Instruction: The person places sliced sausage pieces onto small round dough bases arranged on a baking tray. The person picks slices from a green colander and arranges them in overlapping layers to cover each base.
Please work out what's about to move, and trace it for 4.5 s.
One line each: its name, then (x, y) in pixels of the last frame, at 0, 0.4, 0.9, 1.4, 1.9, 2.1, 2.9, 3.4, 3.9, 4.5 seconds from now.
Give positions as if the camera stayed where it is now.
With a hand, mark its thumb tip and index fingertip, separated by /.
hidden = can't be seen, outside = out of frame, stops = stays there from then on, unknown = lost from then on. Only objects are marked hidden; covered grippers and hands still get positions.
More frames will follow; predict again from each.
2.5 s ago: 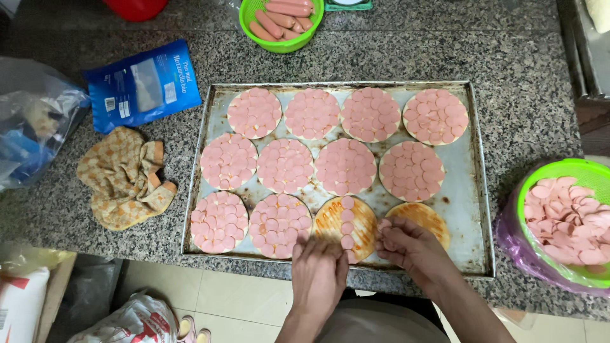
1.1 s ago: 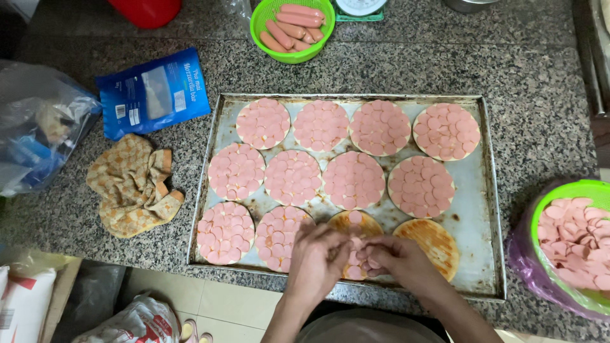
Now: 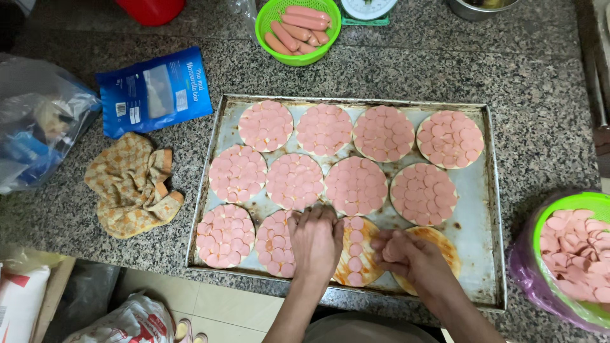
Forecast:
handful of sausage slices: (392, 251) (384, 248) (380, 252) (383, 253) (380, 250) (381, 252) (381, 253) (380, 253) (375, 254) (373, 253)
left hand: (342, 221)/(333, 221) (374, 243)/(381, 236) (370, 259)/(376, 248) (319, 233)/(322, 236) (332, 228)/(328, 230) (347, 239)/(352, 232) (335, 225)/(327, 231) (329, 239)/(337, 225) (355, 249)/(358, 235) (370, 257)/(364, 249)
right hand: (390, 242)/(377, 238) (386, 238)/(378, 228) (379, 241)/(370, 229) (381, 247)/(371, 238) (379, 251)/(375, 235) (380, 249)/(372, 236) (378, 247)/(371, 240) (379, 248)/(373, 245) (383, 241)/(371, 243) (375, 249)/(371, 244)

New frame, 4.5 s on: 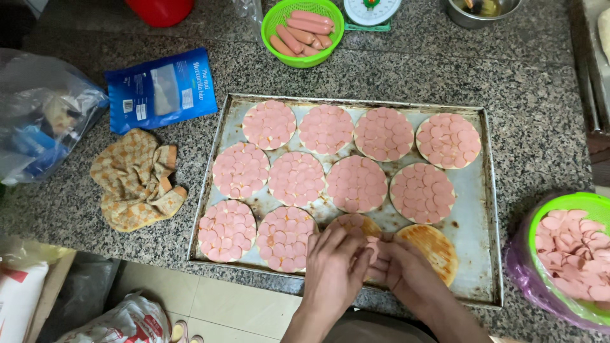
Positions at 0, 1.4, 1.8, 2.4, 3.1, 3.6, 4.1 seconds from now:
handful of sausage slices: (373, 250) (379, 255) (374, 256) (362, 260) (369, 263) stops
round sausage slice: (367, 244) (333, 225) stops
left hand: (370, 251)/(364, 243) (310, 235)/(308, 249) (328, 232)/(319, 232) (341, 244)/(342, 236) (326, 246)/(322, 249) (340, 253)/(341, 247) (327, 252)/(332, 256)
right hand: (375, 245)/(371, 240) (379, 240)/(369, 244) (371, 247)/(373, 244) (362, 253)/(360, 248) (365, 258)/(354, 247) (364, 256)/(355, 250) (367, 253)/(355, 249)

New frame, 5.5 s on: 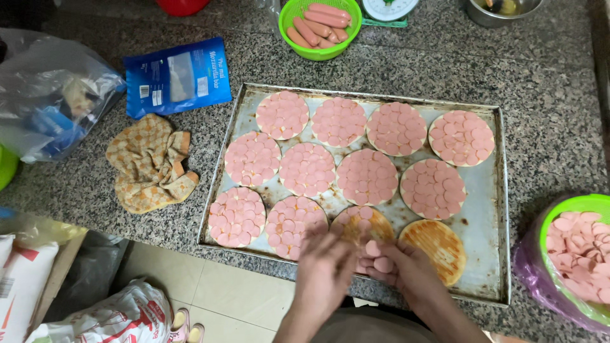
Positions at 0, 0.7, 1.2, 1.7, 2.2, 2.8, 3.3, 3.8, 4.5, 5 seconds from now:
handful of sausage slices: (380, 258) (385, 252) (381, 256) (394, 251) (395, 246) (381, 246) (382, 248) (388, 246) (371, 252) hidden
left hand: (357, 253)/(358, 253) (346, 257)/(339, 241) (359, 246)/(360, 239) (339, 222)/(347, 215) (352, 222)/(345, 220) (372, 244)/(380, 227) (357, 243)/(358, 243) (353, 233)/(348, 232) (367, 255)/(372, 240) (349, 249)/(355, 250)
right hand: (377, 245)/(368, 244) (380, 244)/(376, 244) (378, 247)/(374, 242) (389, 249)/(384, 234) (390, 242)/(388, 235) (384, 247)/(377, 234) (382, 248)/(378, 235) (386, 244)/(385, 241) (373, 262)/(372, 252) (384, 245)/(374, 243)

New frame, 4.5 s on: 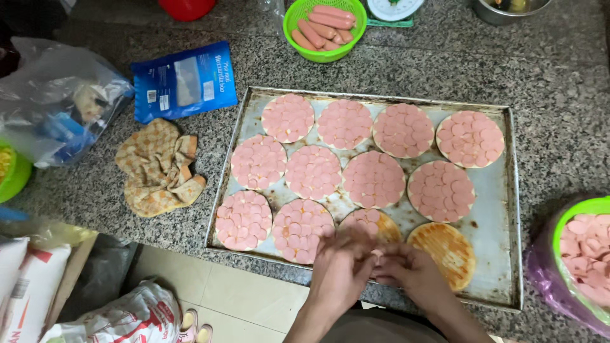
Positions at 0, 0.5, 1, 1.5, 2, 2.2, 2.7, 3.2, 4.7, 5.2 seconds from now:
handful of sausage slices: hidden hidden hidden hidden hidden hidden (596, 252) (588, 255) (412, 255) (402, 258)
left hand: (373, 258)/(378, 244) (355, 252)/(361, 253) (356, 250)/(350, 249) (379, 253)/(377, 257) (531, 302)/(522, 293) (532, 309)/(527, 301) (579, 303)/(573, 296) (607, 260)/outside (355, 237)/(355, 240) (353, 228)/(347, 232)
right hand: (379, 264)/(378, 254) (390, 248)/(380, 246) (390, 249)/(381, 248) (480, 246)/(470, 237) outside/(608, 249) (596, 287)/(576, 258) (604, 261)/(586, 250) (596, 264)/(575, 240) (411, 252)/(403, 242) (400, 259)/(391, 249)

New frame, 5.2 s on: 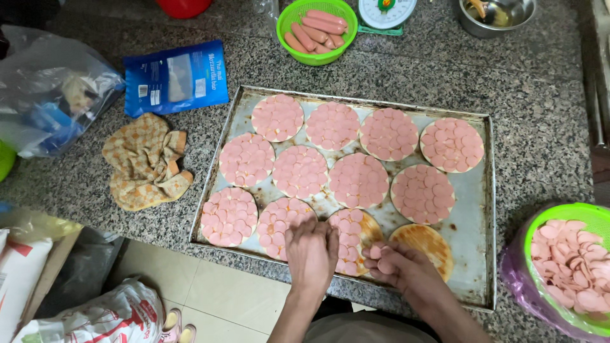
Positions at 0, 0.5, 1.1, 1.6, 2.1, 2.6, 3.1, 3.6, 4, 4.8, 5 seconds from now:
handful of sausage slices: (381, 257) (372, 260) (374, 259) (378, 259) (398, 258) (396, 256) (390, 257) (394, 254) (381, 254) (394, 253) (395, 253)
left hand: (335, 227)/(330, 231) (343, 247)/(347, 245) (328, 241)/(326, 240) (367, 246)/(370, 231) (358, 219)/(359, 218) (362, 217)/(358, 206) (384, 248)/(383, 246) (380, 242)/(376, 247) (375, 242)/(377, 244) (364, 220)/(374, 212) (352, 225)/(359, 216)
right hand: (379, 258)/(371, 249) (364, 255)/(360, 245) (368, 252)/(362, 249) (381, 241)/(367, 252) (394, 252)/(385, 242) (393, 251)/(387, 248) (394, 256)/(385, 244) (399, 245)/(391, 235) (380, 255)/(376, 253) (396, 252)/(393, 257) (395, 251)/(393, 256)

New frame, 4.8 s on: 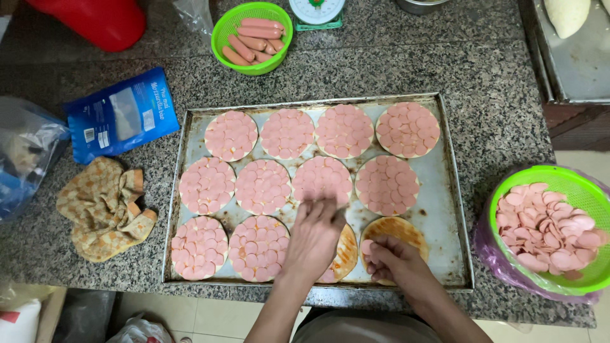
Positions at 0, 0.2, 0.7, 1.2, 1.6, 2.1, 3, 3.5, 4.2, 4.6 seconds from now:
left hand: (332, 223)/(340, 213) (318, 232)/(324, 222) (340, 244)/(340, 237) (337, 243)/(345, 230) (340, 230)/(339, 232) (354, 247)/(353, 246) (346, 243)/(340, 238) (356, 258)/(358, 247) (342, 254)/(338, 252) (344, 256)/(336, 250)
right hand: (370, 248)/(369, 253) (369, 247)/(368, 253) (370, 246)/(371, 253) (373, 246)/(370, 248) (373, 248)/(372, 251) (369, 253)/(365, 253) (374, 247)/(372, 236) (373, 254)/(365, 240) (386, 245)/(376, 241) (386, 247)/(376, 243)

